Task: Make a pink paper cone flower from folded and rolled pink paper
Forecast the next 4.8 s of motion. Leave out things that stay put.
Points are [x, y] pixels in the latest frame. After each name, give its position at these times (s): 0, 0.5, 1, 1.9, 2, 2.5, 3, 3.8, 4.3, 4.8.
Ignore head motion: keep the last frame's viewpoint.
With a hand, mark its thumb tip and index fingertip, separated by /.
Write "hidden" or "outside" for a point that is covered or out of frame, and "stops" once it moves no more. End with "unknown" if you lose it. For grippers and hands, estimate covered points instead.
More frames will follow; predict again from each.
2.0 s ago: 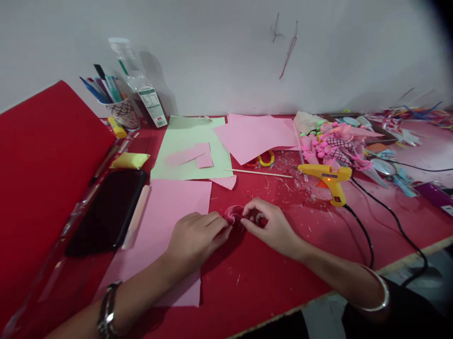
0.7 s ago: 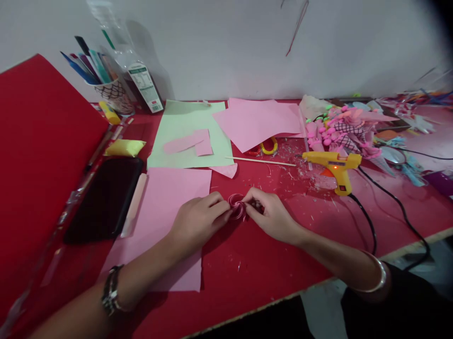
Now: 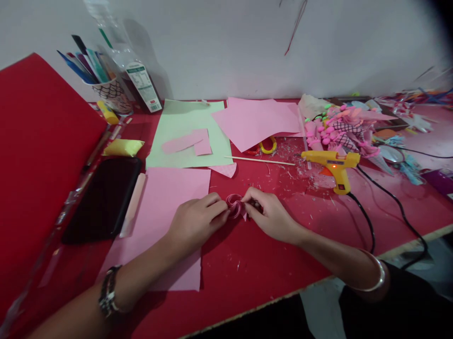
pink paper swirl: [236, 206] [234, 205] [233, 204] [234, 207] [234, 207] [232, 208] [238, 209] [242, 214] [241, 203] [238, 210]
left hand: [227, 210]/[220, 217] [227, 212]/[221, 216] [227, 211]/[223, 215] [227, 210]/[221, 215] [227, 211]/[221, 216] [233, 225]/[223, 200] [230, 218]/[236, 202] [231, 214]/[230, 207] [221, 210]/[225, 204] [236, 221]/[228, 209]
right hand: [247, 205]/[246, 211] [245, 206]/[235, 203] [243, 203]/[233, 201] [245, 205]/[237, 208] [245, 205]/[237, 208] [249, 210]/[244, 192] [238, 221]/[233, 203] [236, 228]/[238, 207] [253, 222]/[239, 189] [250, 221]/[235, 202]

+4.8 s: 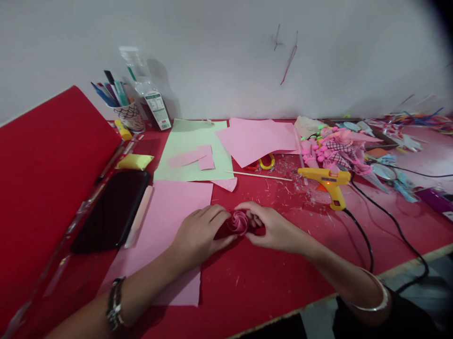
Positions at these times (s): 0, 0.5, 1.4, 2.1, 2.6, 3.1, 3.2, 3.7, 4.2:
pink paper cone: [228, 184] [228, 184] [228, 184] [228, 184] [230, 182] [230, 160] [231, 158] [242, 203] [241, 202]
left hand: [237, 235]/[230, 223] [234, 235]/[234, 225] [230, 230]/[237, 222] [221, 211]/[226, 191] [231, 193]/[230, 183] [224, 159]/[226, 163] [221, 153]/[226, 160] [237, 185]/[241, 191] [238, 215]/[229, 187]
right hand: [251, 235]/[236, 216] [242, 238]/[241, 226] [241, 239]/[233, 216] [242, 233]/[236, 214] [242, 238]/[235, 210] [257, 204]/[254, 187] [260, 196]/[258, 180] [252, 191]/[248, 178] [255, 193]/[247, 183]

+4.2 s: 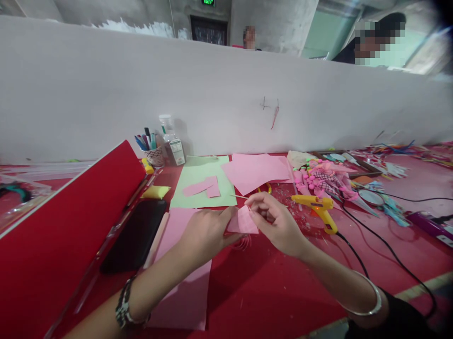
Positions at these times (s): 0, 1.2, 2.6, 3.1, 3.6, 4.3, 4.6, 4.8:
pink paper cone: [243, 221] [225, 222] [213, 209] [212, 209] [212, 211] [214, 215] stops
yellow hot glue gun: [318, 205] [318, 205] [263, 196] [261, 196] [263, 196] [267, 193] stops
left hand: [242, 235]/[234, 212] [226, 224]/[226, 221] [202, 204]/[206, 200] [205, 208]/[206, 200] [204, 209]/[205, 203] [208, 218]/[203, 216] [209, 220]/[201, 220] [211, 222]/[197, 223]
right hand: [253, 215]/[246, 207] [321, 219]/[323, 218] [267, 212]/[271, 197] [268, 210]/[267, 195] [271, 210]/[269, 194] [274, 207]/[271, 190] [274, 208]/[272, 191] [275, 207]/[274, 195]

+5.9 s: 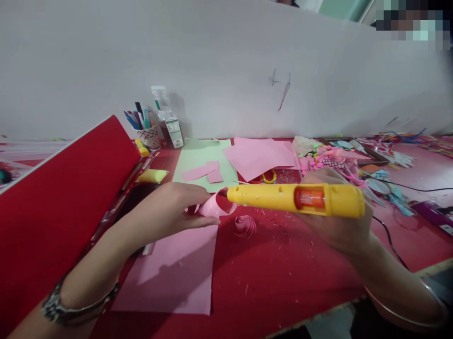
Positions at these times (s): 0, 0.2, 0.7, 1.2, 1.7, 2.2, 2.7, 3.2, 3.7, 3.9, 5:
pink paper cone: [217, 204] [218, 206] [218, 205] [219, 199] [217, 197] [207, 200] [200, 198] [208, 191] [212, 182] [215, 184] [217, 185]
yellow hot glue gun: [297, 198] [296, 194] [291, 192] [292, 190] [289, 190] [280, 189] [274, 187] [288, 183] [292, 170] [290, 168] [283, 172]
left hand: [217, 221]/[194, 217] [217, 217]/[188, 215] [214, 214]/[187, 212] [211, 205]/[195, 205] [213, 198]/[212, 195] [207, 191]/[212, 192] [198, 187]/[205, 188] [205, 189]/[210, 187] [212, 201]/[198, 204] [213, 203]/[196, 208] [207, 194]/[198, 196]
right hand: [295, 191]/[300, 194] [288, 194]/[295, 187] [288, 195]/[294, 187] [287, 195]/[298, 185] [284, 195]/[295, 185] [268, 202]/[285, 187] [261, 204]/[280, 185] [270, 200]/[291, 182] [276, 188]/[297, 167] [279, 185]/[299, 167] [290, 187]/[293, 172]

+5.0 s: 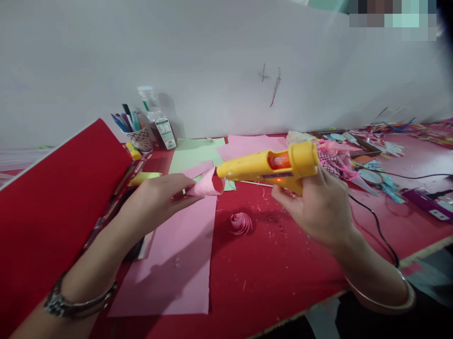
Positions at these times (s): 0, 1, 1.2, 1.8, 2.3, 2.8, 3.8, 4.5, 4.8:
pink paper swirl: [241, 223] [241, 223] [241, 223] [241, 223] [241, 223] [241, 223] [241, 223] [240, 226] [240, 240]
pink paper cone: [209, 185] [204, 182] [205, 183] [207, 185] [207, 187] [200, 179] [204, 185] [215, 206] [220, 214]
yellow hot glue gun: [273, 168] [271, 171] [271, 172] [269, 173] [269, 172] [280, 168] [271, 189] stops
left hand: [198, 194]/[189, 197] [188, 189]/[182, 190] [187, 187]/[182, 187] [183, 186]/[180, 186] [183, 185]/[181, 184] [187, 182]/[184, 182] [196, 193]/[191, 195] [212, 217]/[203, 222] [218, 224]/[209, 230]
right hand: [280, 183]/[282, 167] [281, 187]/[282, 171] [282, 188]/[283, 174] [283, 190]/[280, 171] [285, 189]/[280, 174] [282, 185]/[288, 177] [272, 229]/[264, 203] [238, 232]/[235, 227] [242, 249]/[233, 239]

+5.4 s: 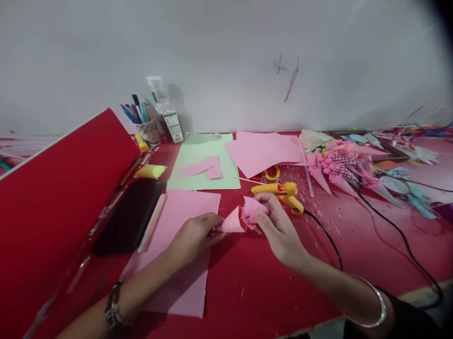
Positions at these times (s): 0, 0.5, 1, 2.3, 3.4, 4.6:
pink paper swirl: [253, 213] [250, 215] [248, 220] [248, 229] [245, 225] [241, 231]
pink paper cone: [232, 223] [232, 225] [231, 226] [230, 230] stops
left hand: [222, 233]/[222, 233] [222, 235]/[219, 236] [225, 236]/[222, 231] [231, 239]/[226, 242] [229, 238]/[223, 242] [227, 237]/[224, 239]
right hand: [255, 211]/[254, 205] [250, 218]/[249, 209] [245, 229]/[240, 215] [244, 240]/[241, 230] [251, 232]/[241, 219] [243, 241]/[236, 229]

